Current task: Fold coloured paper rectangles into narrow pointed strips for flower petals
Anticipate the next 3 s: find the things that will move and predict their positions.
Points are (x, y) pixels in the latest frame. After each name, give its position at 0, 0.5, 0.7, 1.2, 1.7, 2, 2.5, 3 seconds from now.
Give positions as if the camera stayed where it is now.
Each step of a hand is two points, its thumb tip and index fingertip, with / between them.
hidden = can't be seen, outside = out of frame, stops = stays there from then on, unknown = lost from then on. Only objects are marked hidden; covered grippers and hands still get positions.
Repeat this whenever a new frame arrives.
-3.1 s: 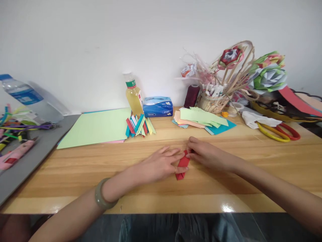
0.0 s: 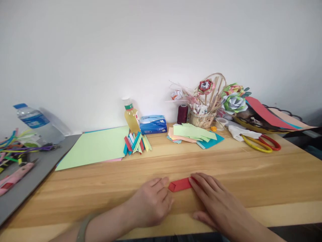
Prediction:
red paper strip: (182, 184) (179, 177) (181, 177) (177, 175) (176, 174) (175, 174) (172, 174) (168, 171)
left hand: (172, 199)/(174, 193) (170, 184)/(173, 180) (169, 182)/(172, 181) (172, 175)/(175, 176) (171, 175)/(169, 174) (167, 176)/(168, 174) (177, 177)/(179, 175) (178, 173)/(179, 176)
right hand: (191, 213)/(187, 181) (190, 186)/(186, 177) (192, 184)/(188, 176) (184, 174)/(183, 180) (187, 175)/(184, 175) (186, 175)/(184, 177) (181, 176)/(183, 181) (173, 179)/(180, 199)

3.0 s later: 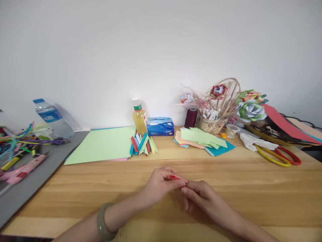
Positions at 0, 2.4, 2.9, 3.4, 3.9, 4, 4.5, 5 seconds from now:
red paper strip: (177, 178) (174, 201) (140, 142) stops
light green paper rectangle: hidden (194, 135) (194, 135) (193, 135) (187, 143) (183, 163) (182, 186) (180, 186)
left hand: (186, 181)/(187, 184) (155, 205)/(157, 210) (137, 149)/(134, 141) (147, 149)/(148, 150) (169, 162)/(172, 149) (176, 178)/(176, 158) (178, 199)/(176, 190) (169, 187)/(172, 182)
right hand: (181, 187)/(187, 209) (193, 197)/(195, 208) (202, 145)/(197, 145) (197, 139)/(195, 132) (199, 145)/(194, 144) (197, 168)/(189, 165) (194, 187)/(195, 191) (192, 183)/(192, 186)

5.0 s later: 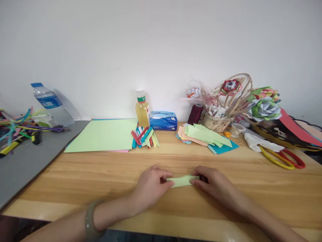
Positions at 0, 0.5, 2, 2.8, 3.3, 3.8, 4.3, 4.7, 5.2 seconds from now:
light green paper rectangle: (182, 181) (181, 181) (181, 181) (181, 180) (180, 180) (181, 180) (180, 153) stops
left hand: (170, 181)/(173, 177) (168, 185)/(170, 184) (167, 182)/(170, 187) (166, 198)/(174, 183) (153, 196)/(167, 185) (153, 197)/(167, 186) (172, 165)/(178, 156) (164, 166)/(168, 155) (168, 166)/(170, 155)
right hand: (193, 179)/(193, 181) (194, 176)/(193, 176) (195, 176)/(196, 178) (183, 214)/(174, 188) (194, 209)/(192, 181) (196, 208)/(191, 182) (182, 164)/(183, 154) (188, 173)/(188, 153) (170, 164)/(178, 139)

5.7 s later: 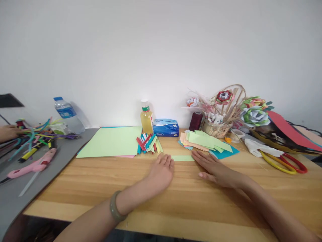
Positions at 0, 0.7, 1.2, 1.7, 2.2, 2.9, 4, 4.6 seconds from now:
light green paper rectangle: (182, 158) (186, 159) (186, 162) (182, 155) (176, 161) (186, 162) (183, 166) (183, 165)
left hand: (169, 170)/(173, 161) (168, 171)/(177, 161) (167, 169)/(178, 159) (183, 167)/(184, 159) (182, 173)/(180, 153) (182, 168)/(180, 153) (176, 170)/(180, 161) (175, 169)/(182, 164)
right hand: (196, 175)/(189, 156) (193, 163)/(190, 155) (193, 162)/(190, 160) (189, 165)/(186, 157) (188, 174)/(177, 165) (190, 163)/(184, 162) (183, 173)/(181, 176) (183, 173)/(181, 175)

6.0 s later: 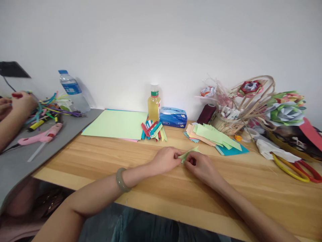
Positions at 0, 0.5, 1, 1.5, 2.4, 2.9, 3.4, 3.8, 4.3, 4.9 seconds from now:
light green paper rectangle: (187, 155) (188, 155) (188, 155) (189, 155) (191, 159) (194, 166) stops
left hand: (180, 159)/(184, 160) (178, 160)/(186, 158) (177, 160)/(185, 156) (178, 159)/(183, 155) (178, 159)/(185, 154) (175, 162)/(183, 158) stops
right hand: (188, 161)/(188, 165) (190, 163)/(185, 161) (198, 164)/(190, 163) (195, 168)/(182, 166) (192, 167)/(184, 164) (196, 155)/(191, 157) (193, 152)/(190, 148) (194, 154)/(189, 154) (194, 156)/(190, 158) (194, 157)/(191, 160)

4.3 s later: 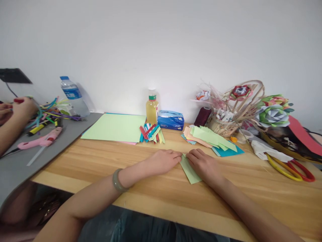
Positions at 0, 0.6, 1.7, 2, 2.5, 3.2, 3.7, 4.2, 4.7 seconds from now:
light green paper rectangle: (191, 169) (191, 169) (191, 169) (191, 169) (192, 170) (192, 170) (193, 170) (189, 164) (185, 155)
right hand: (190, 157)/(187, 160) (190, 158)/(188, 161) (190, 159)/(188, 161) (190, 160)/(188, 162) (195, 159)/(184, 156) (197, 158)/(189, 161) (198, 158)/(190, 162) (195, 159)/(187, 158) (191, 168)/(183, 157)

